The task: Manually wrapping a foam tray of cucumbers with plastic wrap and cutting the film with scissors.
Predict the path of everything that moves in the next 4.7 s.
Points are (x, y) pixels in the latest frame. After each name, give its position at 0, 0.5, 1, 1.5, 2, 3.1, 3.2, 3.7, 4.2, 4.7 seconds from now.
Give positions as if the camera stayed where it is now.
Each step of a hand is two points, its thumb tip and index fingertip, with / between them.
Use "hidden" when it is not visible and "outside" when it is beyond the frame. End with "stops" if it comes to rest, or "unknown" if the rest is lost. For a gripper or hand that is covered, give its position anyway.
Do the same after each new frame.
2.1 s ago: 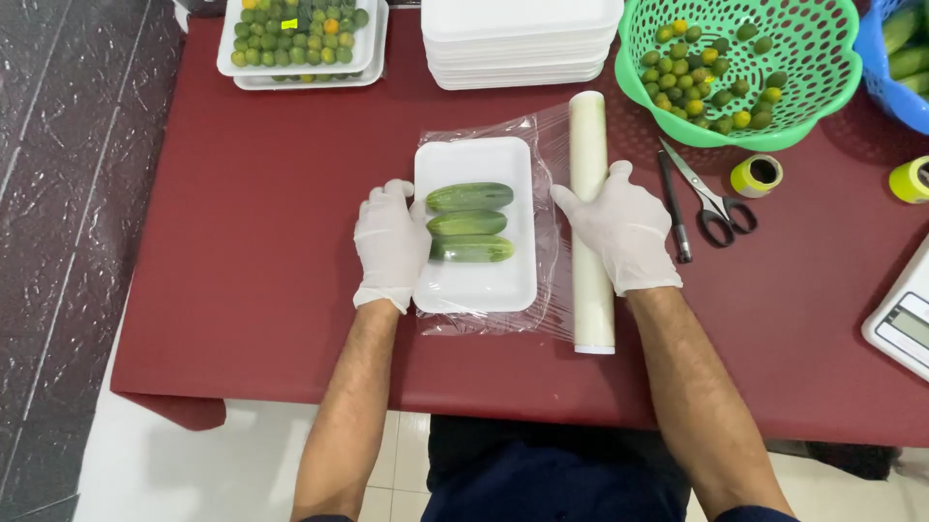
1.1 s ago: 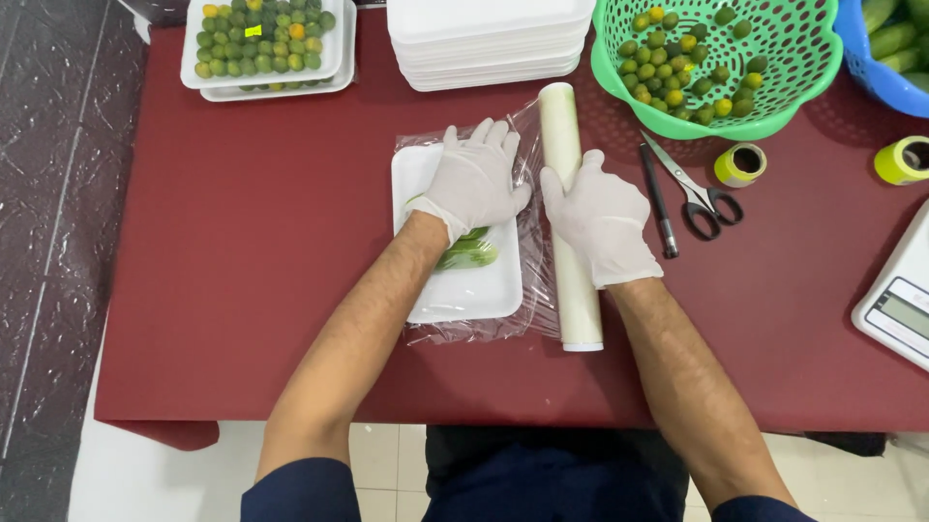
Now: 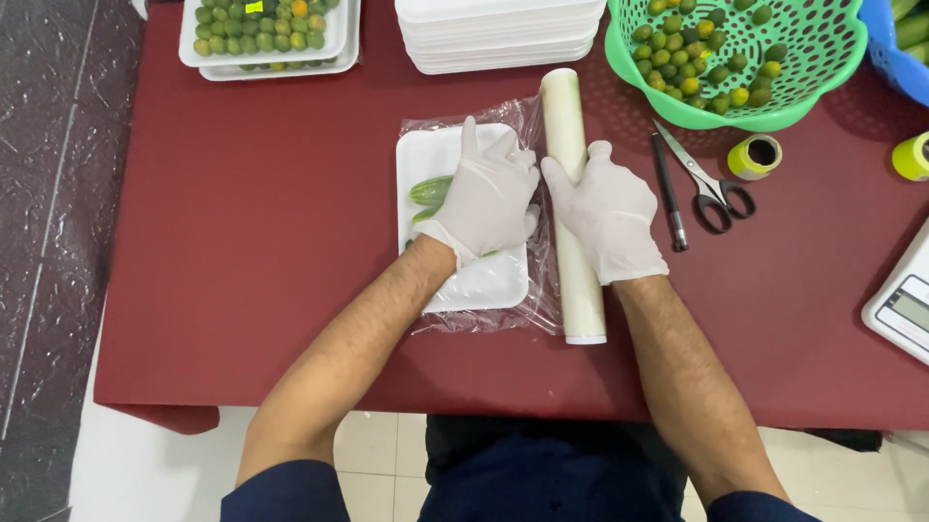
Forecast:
left hand: (534, 212)/(528, 184) (542, 230)/(534, 221) (536, 241)/(533, 223) (537, 285)/(531, 271) (533, 285)/(530, 272) (548, 280)/(550, 240) (554, 280)/(558, 230) (562, 290)/(564, 223) (399, 191)/(385, 172) (391, 206)/(387, 195)
right hand: (544, 164)/(590, 168) (550, 163)/(592, 168) (540, 164)/(587, 168) (546, 163)/(588, 167) (544, 163)/(588, 165) (546, 186)/(597, 170) (551, 189)/(600, 173) (628, 228)/(649, 208) (560, 230)/(601, 195) (575, 216)/(604, 179)

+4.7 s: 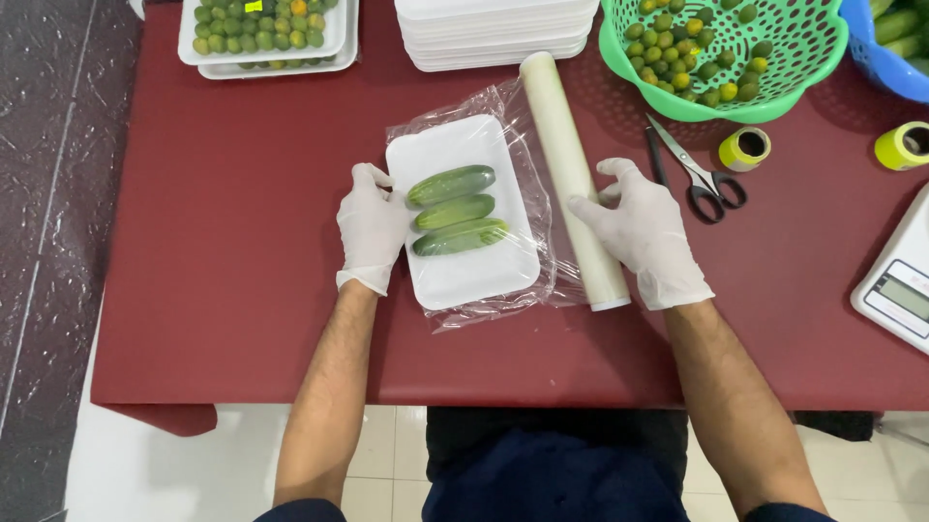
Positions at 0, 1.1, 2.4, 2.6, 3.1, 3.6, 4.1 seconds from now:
black-handled scissors: (698, 174) (698, 174) (714, 219) (684, 251) (636, 360) (631, 353) (623, 344)
left hand: (391, 201)/(387, 191) (546, 216)/(545, 176) (580, 295)/(579, 201) (580, 301)/(582, 201) stops
right hand: (574, 207)/(600, 172) (587, 209)/(611, 183) (730, 264)/(719, 235) (699, 305)/(682, 277) (655, 411)/(634, 387) (648, 388)/(628, 377) (643, 387)/(621, 369)

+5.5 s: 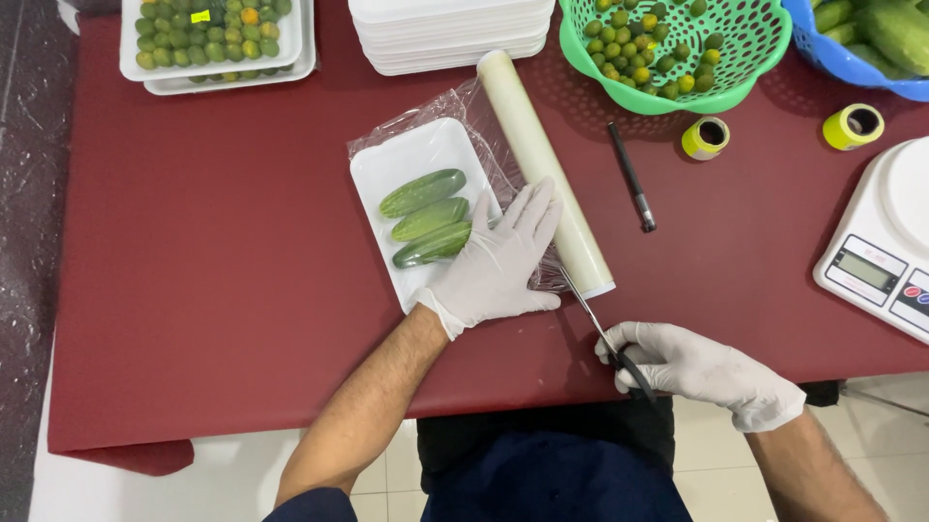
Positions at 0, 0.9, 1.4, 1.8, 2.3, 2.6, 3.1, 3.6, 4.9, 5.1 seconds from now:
black-handled scissors: (604, 335) (601, 328) (600, 327) (598, 324) (597, 317) (597, 315) (595, 312) (593, 308) (592, 302) (591, 300)
left hand: (555, 303)/(559, 199) (555, 302)/(559, 199) (556, 312)/(559, 206) (558, 312)/(560, 205) (558, 312)/(561, 204) (558, 313)/(560, 205) (559, 312)/(559, 205) (560, 312)/(560, 203) (574, 292)/(560, 192) (574, 287)/(553, 179)
right hand: (614, 375)/(604, 363) (616, 365)/(595, 355) (604, 366)/(593, 356) (602, 360)/(590, 350) (599, 354)/(587, 344) (600, 350)/(588, 341) (594, 345)/(584, 333) (589, 338)/(576, 324) (591, 328)/(616, 314) (591, 327)/(617, 312)

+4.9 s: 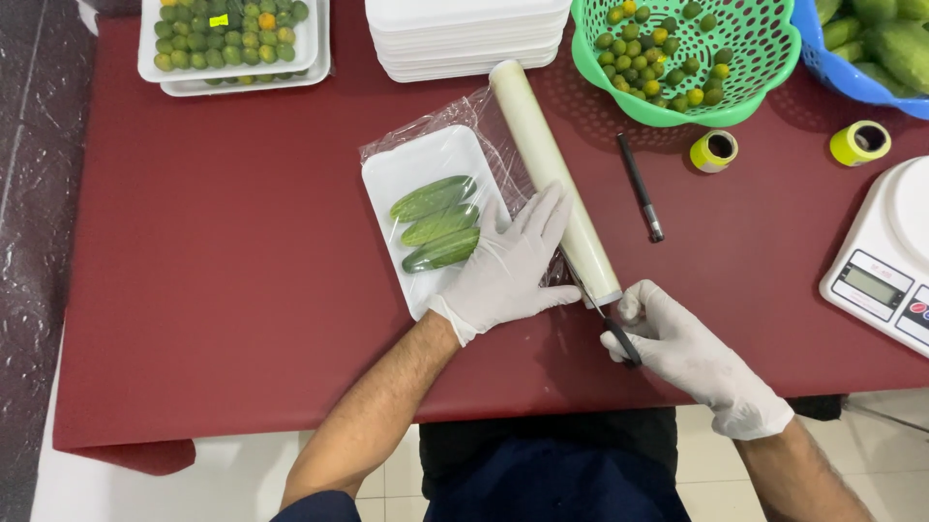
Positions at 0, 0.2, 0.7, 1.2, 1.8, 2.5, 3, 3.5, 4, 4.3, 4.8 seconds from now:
black-handled scissors: (599, 310) (599, 309) (599, 307) (593, 296) (588, 284) (589, 284) (584, 272) (580, 265) (578, 260) (577, 258) (572, 250)
left hand: (582, 301)/(570, 201) (582, 296)/(565, 188) (581, 295)/(529, 179) (580, 296)/(520, 183) (582, 297)/(519, 184) (584, 295)/(521, 187) (581, 296)/(519, 193) stops
right hand: (598, 337)/(624, 323) (598, 335)/(624, 321) (592, 328)/(617, 315) (588, 316)/(614, 305) (578, 301)/(605, 292) (575, 301)/(600, 290) (575, 290)/(598, 280) (569, 286)/(593, 279) (568, 281)/(590, 274) (566, 282)/(587, 272) (561, 265)/(585, 260)

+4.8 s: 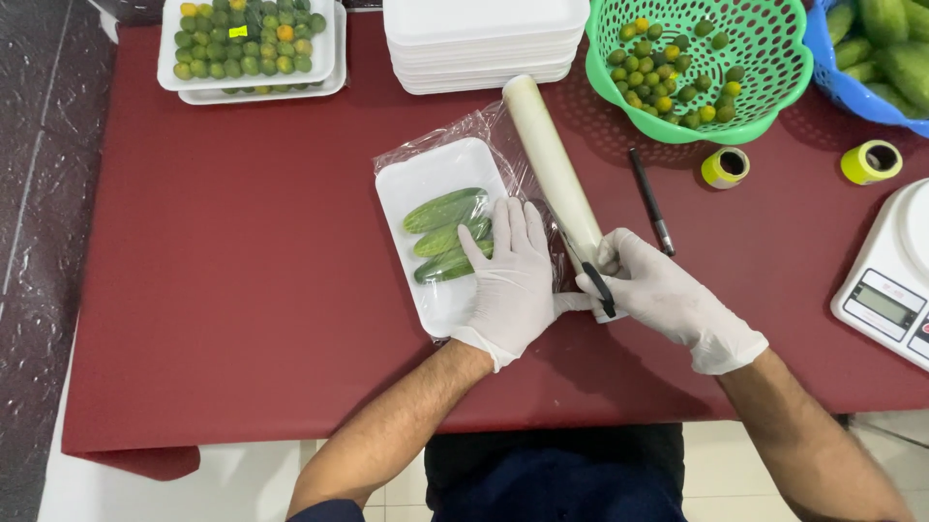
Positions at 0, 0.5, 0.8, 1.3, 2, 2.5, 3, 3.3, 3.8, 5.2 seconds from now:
black-handled scissors: (584, 264) (579, 255) (577, 251) (571, 239) (566, 230) (561, 220) (556, 207) (552, 198) (546, 182) (529, 145)
right hand: (572, 280)/(596, 274) (572, 276)/(595, 269) (574, 271)/(592, 263) (567, 257)/(588, 250) (562, 245)/(583, 238) (562, 238)/(576, 226) (554, 225)/(568, 213) (553, 216)/(565, 206) (549, 201)/(556, 192) (531, 165)/(541, 152)

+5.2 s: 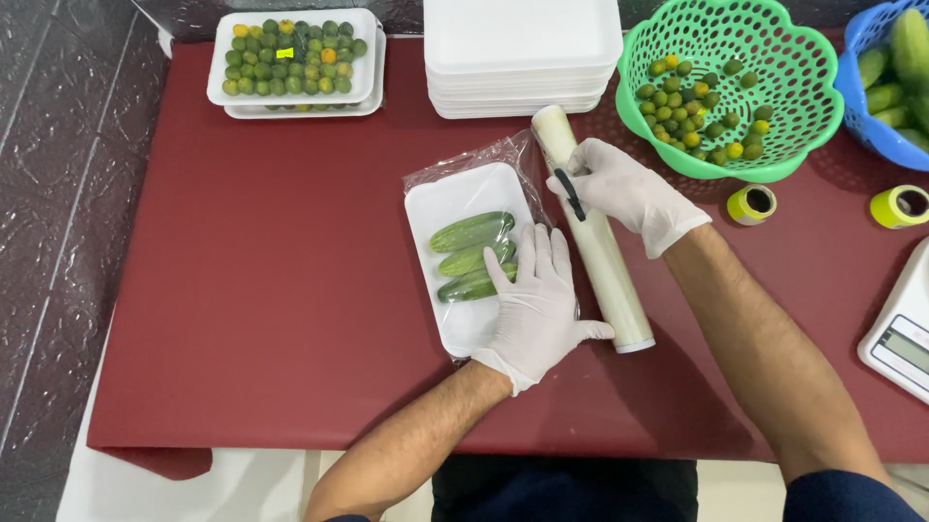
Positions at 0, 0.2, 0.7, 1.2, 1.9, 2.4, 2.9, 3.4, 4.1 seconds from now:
roll of plastic wrap: (591, 228) (591, 228) (591, 228) (591, 228) (591, 228) (591, 228) (591, 229) (617, 234) (835, 249)
black-handled scissors: (559, 173) (555, 166) (557, 170) (611, 193) (658, 245) (660, 248) (672, 249) stops
left hand: (611, 338)/(560, 236) (611, 338)/(560, 236) (609, 338)/(564, 237) (611, 338)/(572, 239) (579, 302)/(571, 256) (582, 319)/(582, 273) (574, 330)/(583, 274) (624, 309)/(615, 301) (789, 337)/(790, 317)
right hand: (560, 192)/(570, 179) (553, 186)/(565, 173) (558, 191)/(569, 175) (612, 216)/(615, 194) (660, 284)/(652, 268) (671, 286)/(654, 266) (611, 284)/(625, 231) (634, 298)/(656, 240) (812, 321)/(848, 296)

